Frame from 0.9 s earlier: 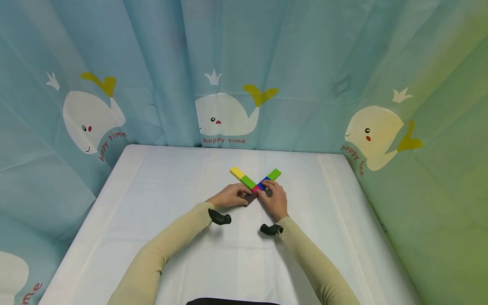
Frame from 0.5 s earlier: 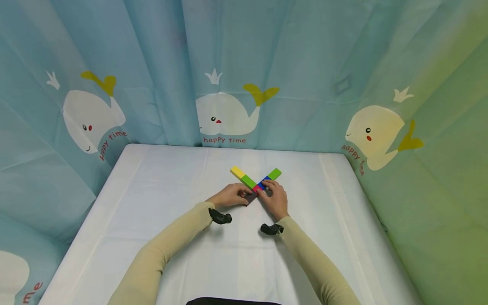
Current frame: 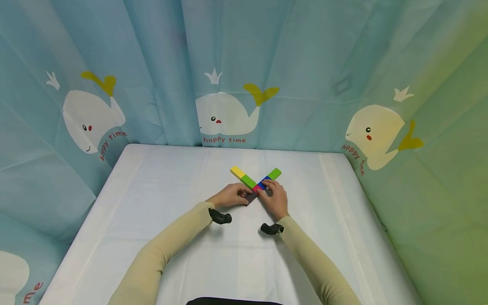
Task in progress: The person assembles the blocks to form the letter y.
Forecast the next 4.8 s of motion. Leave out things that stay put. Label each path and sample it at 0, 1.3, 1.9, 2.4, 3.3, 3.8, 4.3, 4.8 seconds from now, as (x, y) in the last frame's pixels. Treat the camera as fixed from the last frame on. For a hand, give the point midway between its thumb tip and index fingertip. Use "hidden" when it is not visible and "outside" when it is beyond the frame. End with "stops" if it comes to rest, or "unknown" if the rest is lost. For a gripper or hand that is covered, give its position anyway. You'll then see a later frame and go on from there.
dark brown block: hidden hidden hidden hidden (208, 218) (231, 212) (233, 212) (237, 209)
left hand: (260, 198) (259, 198) (259, 197) (242, 196) (218, 216) (238, 211) (241, 213) (245, 211)

